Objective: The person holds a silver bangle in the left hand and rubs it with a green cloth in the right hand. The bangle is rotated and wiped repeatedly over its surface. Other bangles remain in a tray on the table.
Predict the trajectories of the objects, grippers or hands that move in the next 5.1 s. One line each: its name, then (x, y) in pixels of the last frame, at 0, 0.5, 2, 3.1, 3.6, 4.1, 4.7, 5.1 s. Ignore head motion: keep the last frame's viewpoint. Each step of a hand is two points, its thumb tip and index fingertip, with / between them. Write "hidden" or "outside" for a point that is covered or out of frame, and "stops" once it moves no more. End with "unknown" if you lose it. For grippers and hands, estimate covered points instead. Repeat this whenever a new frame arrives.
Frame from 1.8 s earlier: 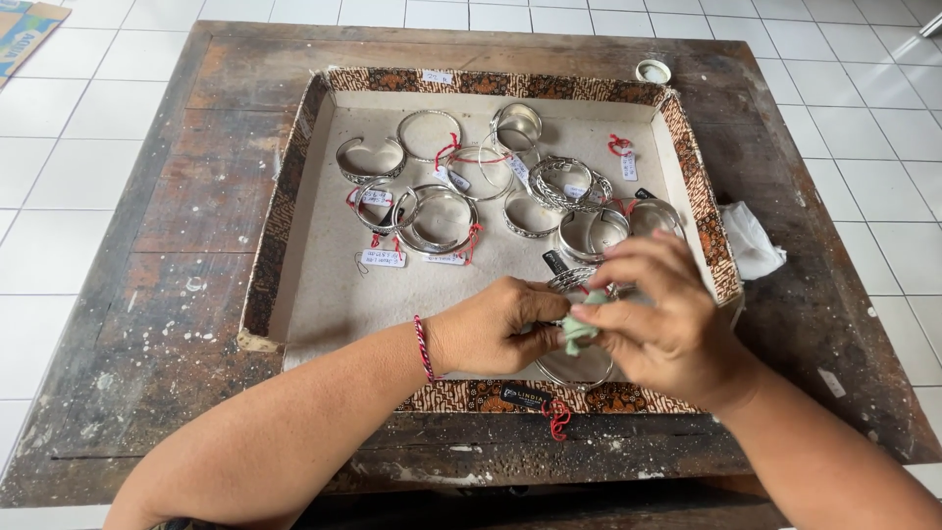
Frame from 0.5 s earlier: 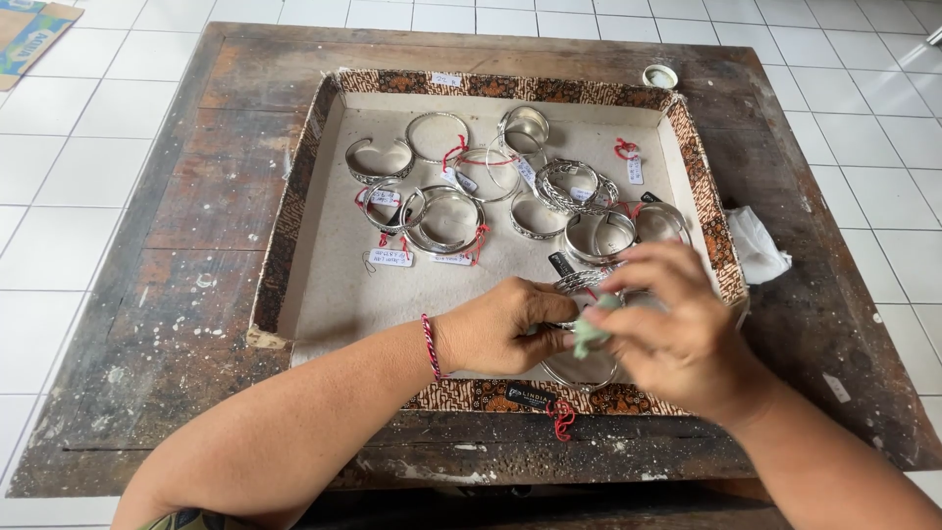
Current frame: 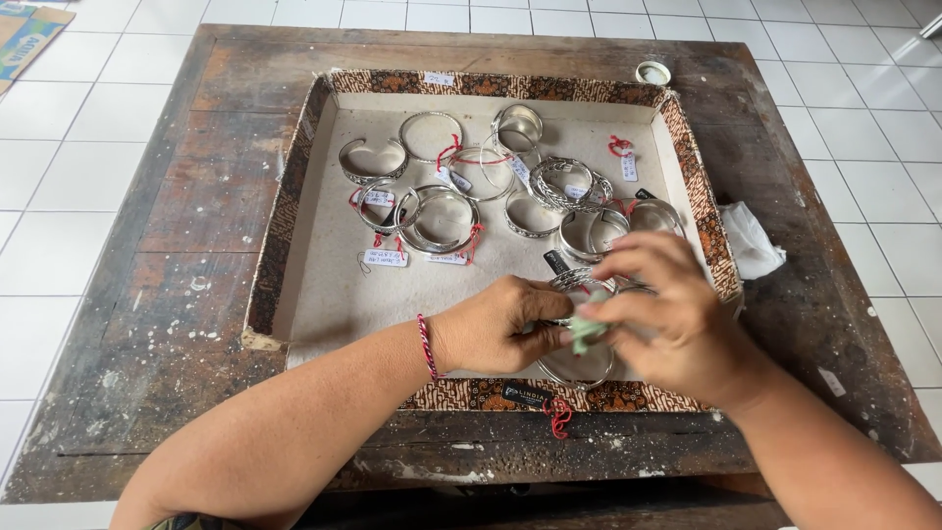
green polishing cloth: (584, 331) (612, 305) (593, 303) (567, 332) (589, 315) (638, 328) (583, 339) (578, 354)
multi-band textured silver bangle: (580, 294) (583, 301) (585, 294) (583, 293) (582, 297) (586, 309) (564, 315) (561, 325)
left hand: (574, 336)/(555, 336) (575, 341)/(562, 345) (580, 326)/(567, 338) (568, 323)/(560, 338) (577, 330)/(570, 333) (583, 341)/(582, 243) (539, 274)/(555, 274) (543, 281)/(556, 272)
right hand: (593, 329)/(589, 315) (614, 313)/(619, 295) (608, 305)/(612, 299) (580, 324)/(573, 326) (594, 304)/(602, 299) (641, 329)/(626, 337) (570, 337)/(582, 359) (566, 353)/(567, 383)

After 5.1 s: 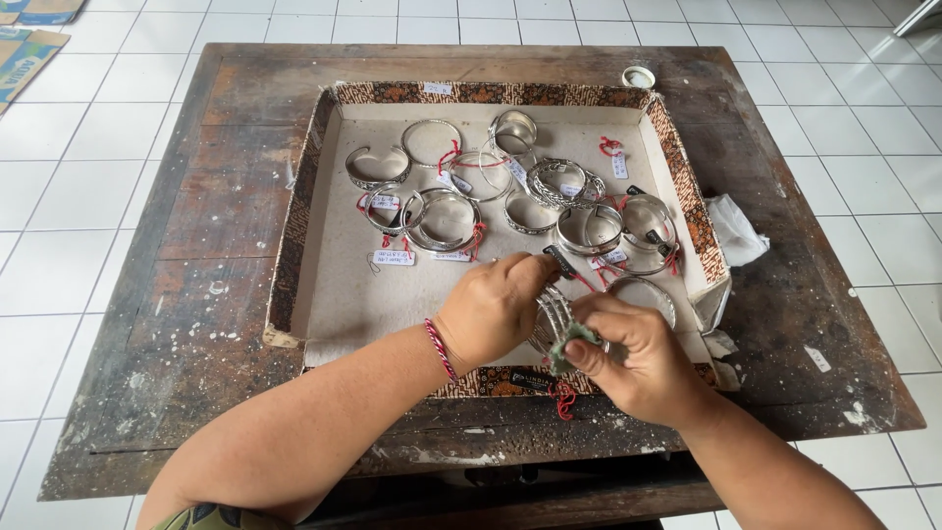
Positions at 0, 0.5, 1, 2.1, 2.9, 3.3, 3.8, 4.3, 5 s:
green polishing cloth: (574, 343) (607, 299) (597, 237) (558, 260) (562, 284) (562, 285) (571, 285) (571, 273) (575, 274)
multi-band textured silver bangle: (556, 317) (526, 258) (485, 249) stops
wide smooth silver bangle: (590, 227) (590, 227) (581, 213) (549, 256) hidden hidden (553, 274) (548, 279) (551, 284)
left hand: (538, 275)/(550, 266) (498, 236)/(512, 219) (490, 246)/(471, 215) (549, 283)/(550, 283) (556, 305)/(534, 310) (556, 307)/(532, 309) (558, 308)/(539, 311) (545, 302)/(542, 292) (553, 306)/(550, 298)
right hand: (562, 342)/(564, 371) (617, 289)/(589, 287) (606, 228)/(596, 226) (542, 270)/(549, 254) (545, 311)/(565, 287) (548, 302)/(563, 293) (561, 297)/(572, 291) (559, 284)/(573, 286) (566, 291)/(575, 291)

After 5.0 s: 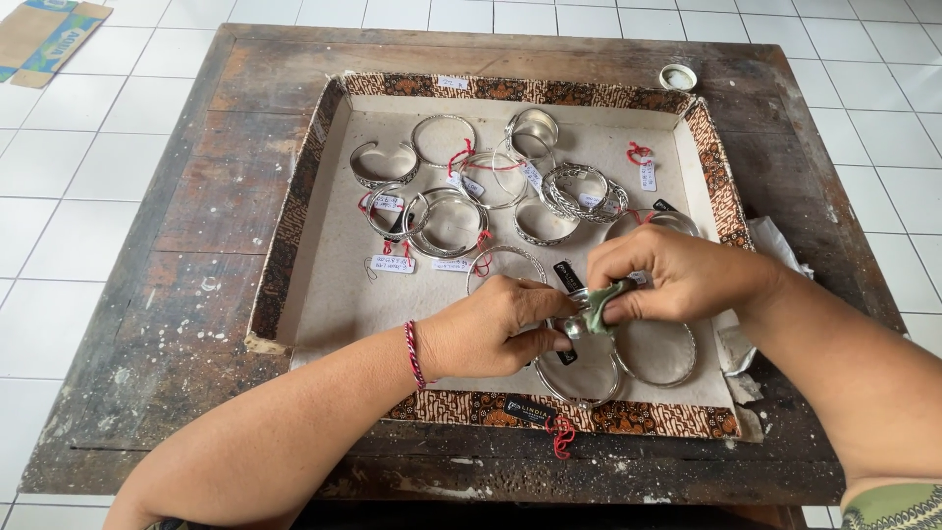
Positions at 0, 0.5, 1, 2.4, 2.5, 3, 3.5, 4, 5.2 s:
green polishing cloth: (603, 305) (585, 315) (609, 306) (605, 282) (615, 235) (595, 286) (603, 293) (579, 308) (575, 325)
wide smooth silver bangle: (575, 317) (569, 313) (577, 317) (569, 305) (570, 298) (567, 298) (575, 302) (579, 302) (585, 302)
left hand: (576, 338)/(573, 328) (565, 341)/(565, 335) (576, 341)/(575, 332) (571, 332)/(571, 328) (567, 324)/(566, 316) (570, 322)/(568, 313) (558, 320)/(569, 301) (560, 317)/(559, 319) (558, 319)/(569, 320)
right hand: (592, 323)/(602, 323) (576, 341)/(586, 331) (596, 333)/(601, 329) (591, 312)/(590, 302) (584, 254)/(585, 254) (585, 295)/(584, 297) (586, 310)/(597, 304) (578, 322)/(594, 307) (571, 346)/(577, 320)

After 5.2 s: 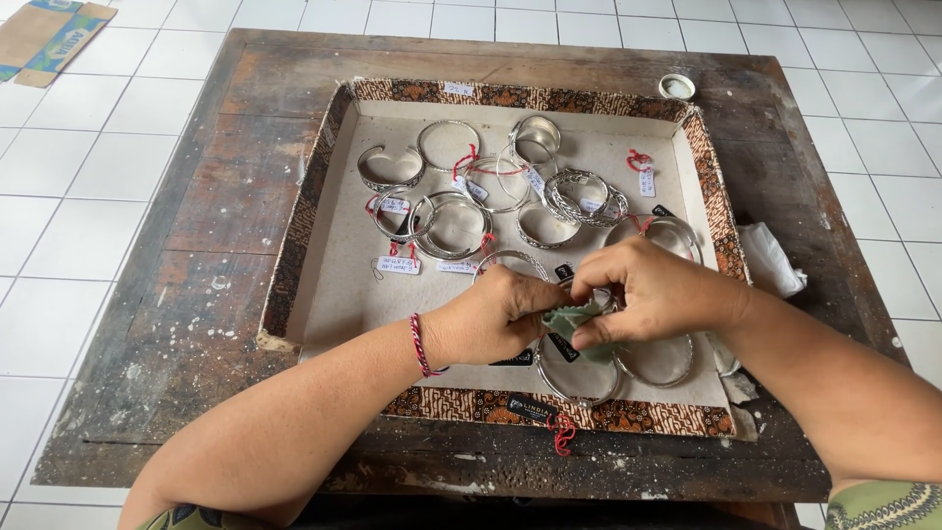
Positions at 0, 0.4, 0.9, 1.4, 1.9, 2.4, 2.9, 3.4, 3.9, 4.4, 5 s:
green polishing cloth: (577, 324) (577, 317) (593, 316) (567, 335) (593, 312) (572, 333) (588, 314) (597, 321) (575, 329) (614, 311) (636, 298)
right hand: (573, 345)/(579, 319) (574, 346)/(543, 263) (599, 358)/(556, 220) (563, 367)/(529, 259) (595, 335)/(587, 283) (559, 360)/(537, 280) (588, 345)/(555, 257) (590, 355)/(549, 266) (574, 355)/(536, 279) (601, 333)/(556, 244) (630, 309)/(611, 306)

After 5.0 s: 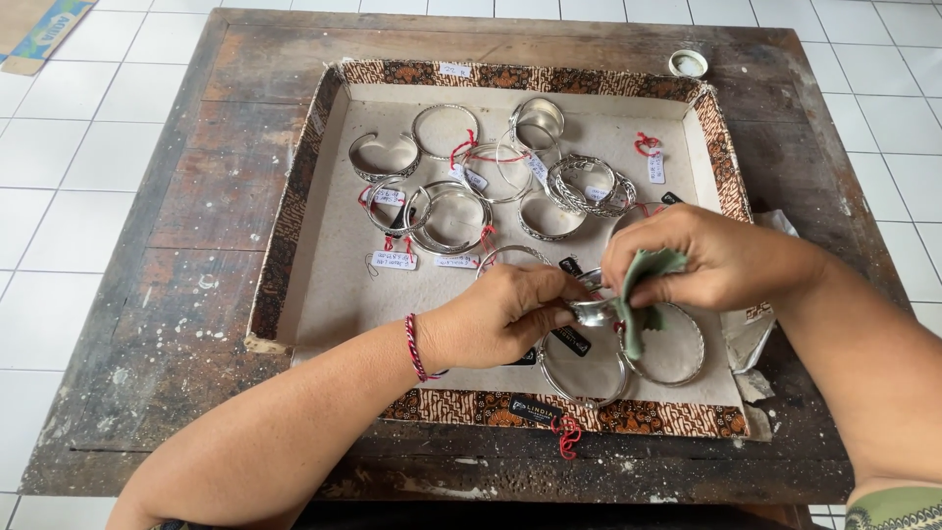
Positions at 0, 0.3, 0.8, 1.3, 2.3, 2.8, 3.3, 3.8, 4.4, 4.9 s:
green polishing cloth: (642, 291) (593, 311) (589, 319) (622, 310) (588, 322) (628, 303) (593, 328) (628, 306) (631, 298) (631, 293)
left hand: (570, 314)/(590, 306) (561, 315)/(566, 339) (548, 321)/(568, 336) (571, 326)/(575, 337) (549, 327)/(554, 341) (571, 330)/(578, 334) (553, 328)/(549, 341) (571, 330)/(577, 339) (563, 318)/(568, 331) (558, 321)/(569, 337)
right hand: (636, 303)/(616, 300) (584, 324)/(599, 316) (582, 341)/(555, 276) (619, 329)/(571, 241) (587, 354)/(541, 263) (626, 325)/(579, 231) (584, 358)/(537, 282) (621, 325)/(572, 273) (613, 300)/(616, 307) (621, 325)/(622, 315)

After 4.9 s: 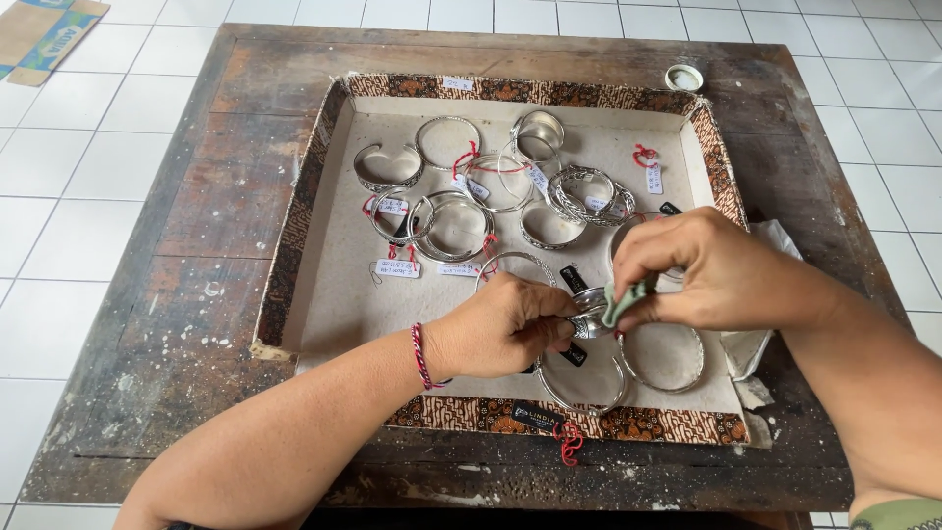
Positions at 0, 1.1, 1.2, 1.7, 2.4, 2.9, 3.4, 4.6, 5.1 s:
green polishing cloth: (627, 299) (615, 316) (628, 308) (610, 323) (628, 299) (624, 306) (598, 316) (588, 333) (617, 313)
left hand: (556, 327)/(568, 342) (563, 331)/(582, 336) (559, 333)/(577, 341) (567, 334)/(574, 344) (551, 323)/(563, 343) (571, 323)/(570, 335) stops
right hand: (617, 330)/(618, 321) (607, 337)/(611, 327) (620, 320)/(610, 316) (595, 364)/(609, 337) (637, 309)/(607, 312) (615, 319)/(612, 300) (585, 320)/(563, 278) (576, 334)/(541, 295) (608, 309)/(581, 253)

